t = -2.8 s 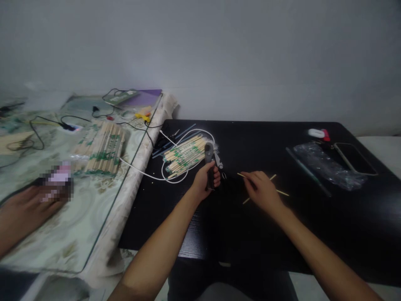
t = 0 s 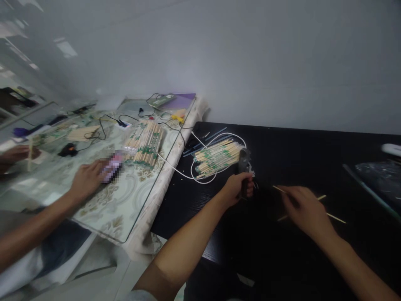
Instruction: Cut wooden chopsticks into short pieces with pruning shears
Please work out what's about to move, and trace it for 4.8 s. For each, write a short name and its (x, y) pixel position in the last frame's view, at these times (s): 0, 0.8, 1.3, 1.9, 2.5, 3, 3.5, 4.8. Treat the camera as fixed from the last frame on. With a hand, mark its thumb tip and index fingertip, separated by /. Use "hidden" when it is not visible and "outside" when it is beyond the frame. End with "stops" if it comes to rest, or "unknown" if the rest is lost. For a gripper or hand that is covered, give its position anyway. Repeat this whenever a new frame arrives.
dark pruning shears: (244, 172) (244, 172) (245, 172) (247, 173) (248, 173) (249, 172) (256, 168) (247, 162)
wooden chopstick: (307, 203) (307, 203) (306, 202) (305, 203) (308, 208) (305, 208) (307, 206) (306, 187)
left hand: (254, 174)/(249, 180) (254, 174)/(249, 181) (255, 174)/(250, 180) (258, 177)/(251, 183) (260, 178)/(251, 183) (263, 180)/(252, 185) (258, 177)/(252, 182) (254, 172)/(248, 177)
right hand: (282, 193)/(276, 188) (282, 193)/(276, 188) (281, 194)/(274, 187) (284, 195)/(273, 184) (290, 197)/(279, 188) (286, 198)/(276, 189) (294, 196)/(282, 183) (306, 188)/(301, 187)

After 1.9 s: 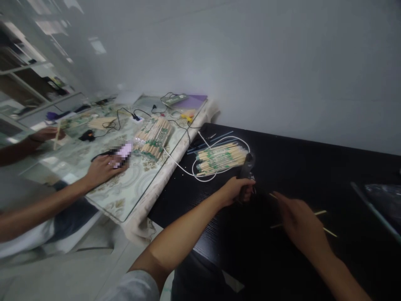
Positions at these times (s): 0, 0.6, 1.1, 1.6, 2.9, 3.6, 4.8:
dark pruning shears: (246, 176) (247, 177) (249, 176) (256, 173) (247, 166) (256, 181) (261, 190)
wooden chopstick: (301, 214) (304, 220) (301, 219) (303, 217) (304, 198) (299, 205) (302, 203)
left hand: (257, 182)/(249, 187) (258, 183)/(249, 187) (261, 185)/(249, 189) (256, 182)/(250, 186) (253, 177)/(247, 181) (245, 188)/(243, 186) (244, 194)/(248, 187)
right hand: (281, 204)/(272, 192) (286, 206)/(277, 196) (282, 206)/(274, 196) (291, 206)/(280, 192) (304, 200)/(300, 197) (294, 198)/(292, 200) (304, 195)/(295, 194)

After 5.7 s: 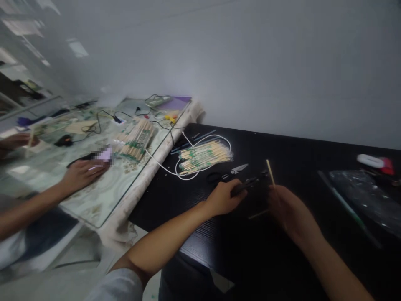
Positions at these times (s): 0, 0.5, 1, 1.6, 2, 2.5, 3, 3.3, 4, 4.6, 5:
dark pruning shears: (247, 185) (244, 176) (243, 175) (240, 173) (244, 177) (245, 179) (245, 178) (246, 178) (228, 173) (224, 163) (228, 172)
wooden chopstick: (276, 191) (273, 193) (272, 193) (275, 193) (275, 194) (273, 194) (274, 192) (275, 192) (250, 205) (267, 194) (252, 206)
left hand: (246, 193)/(243, 195) (243, 187)/(239, 190) (239, 186)/(241, 185) (237, 183)/(236, 182) (237, 186)/(237, 184) (237, 187)/(238, 183) (236, 189)/(238, 182) (239, 187)/(240, 183) (236, 169)/(236, 175) (238, 171)/(235, 171) (240, 173)/(240, 178)
right hand: (273, 188)/(268, 187) (270, 188)/(266, 188) (269, 190)/(265, 190) (271, 190)/(268, 189) (271, 191)/(268, 190) (270, 190)/(266, 189) (271, 192)/(268, 188) (273, 190)/(269, 187) (248, 204)/(238, 202) (264, 192)/(254, 189) (239, 212)/(249, 210)

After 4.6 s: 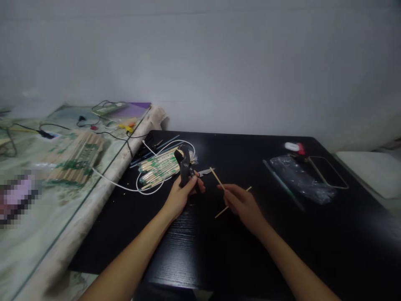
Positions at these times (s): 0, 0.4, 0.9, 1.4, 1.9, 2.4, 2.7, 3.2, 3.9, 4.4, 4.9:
dark pruning shears: (185, 170) (191, 178) (205, 185) (196, 174) (200, 177) (210, 190) (212, 191) (209, 189) (211, 190) (208, 186) (207, 186)
wooden chopstick: (227, 191) (216, 206) (220, 204) (226, 190) (232, 189) (226, 187) (225, 186) (223, 183) (225, 185) (221, 182) (220, 181)
left hand: (198, 176)/(197, 175) (200, 177)/(203, 181) (211, 186)/(216, 191) (205, 182)/(204, 185) (201, 183)/(198, 179) (209, 195)/(208, 188) (210, 198)/(210, 194) (208, 195)/(205, 195) stops
right hand: (223, 190)/(216, 189) (205, 216)/(215, 210) (204, 210)/(220, 212) (226, 191)/(219, 184) (230, 190)/(223, 183) (226, 190)/(224, 188) (225, 190)/(224, 189) (225, 190)/(223, 187) (224, 190)/(224, 188) (231, 186)/(227, 184) (231, 189)/(225, 185)

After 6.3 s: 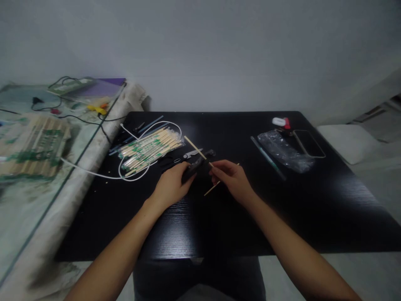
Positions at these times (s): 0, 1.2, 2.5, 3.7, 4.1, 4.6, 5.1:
dark pruning shears: (195, 166) (183, 157) stops
wooden chopstick: (206, 160) (212, 175) (211, 156) (210, 160) stops
left hand: (194, 174)/(194, 171) (190, 165)/(185, 172) (188, 166)/(185, 169) (188, 166)/(183, 173) (189, 167)/(184, 171) (189, 166)/(185, 171) (188, 163)/(180, 173)
right hand: (212, 169)/(209, 167) (214, 168)/(208, 168) (196, 152)/(200, 155) (197, 152)/(198, 156) (196, 153)/(199, 153) stops

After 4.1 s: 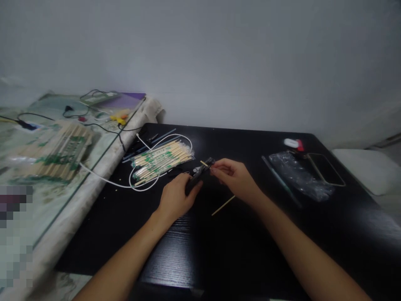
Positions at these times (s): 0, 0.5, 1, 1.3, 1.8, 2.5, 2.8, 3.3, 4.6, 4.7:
wooden chopstick: (222, 178) (222, 178) (222, 180) (226, 184) (225, 184) (223, 181) (222, 182) (222, 183) (237, 211) (237, 211)
left hand: (199, 182)/(193, 186) (199, 182)/(194, 186) (198, 178)/(189, 188) (195, 177)/(189, 189) (195, 179)/(190, 188) (195, 177)/(189, 185) (194, 180)/(190, 184) (195, 180)/(192, 183) (200, 183)/(193, 199) (200, 183)/(193, 200)
right hand: (209, 170)/(211, 170) (209, 170)/(210, 169) (209, 172)/(208, 171) (217, 168)/(214, 171) (209, 175)/(212, 173) (207, 172)/(210, 172) (206, 171)/(211, 174) (207, 171)/(212, 178) (216, 194)/(205, 174) (217, 194)/(205, 174)

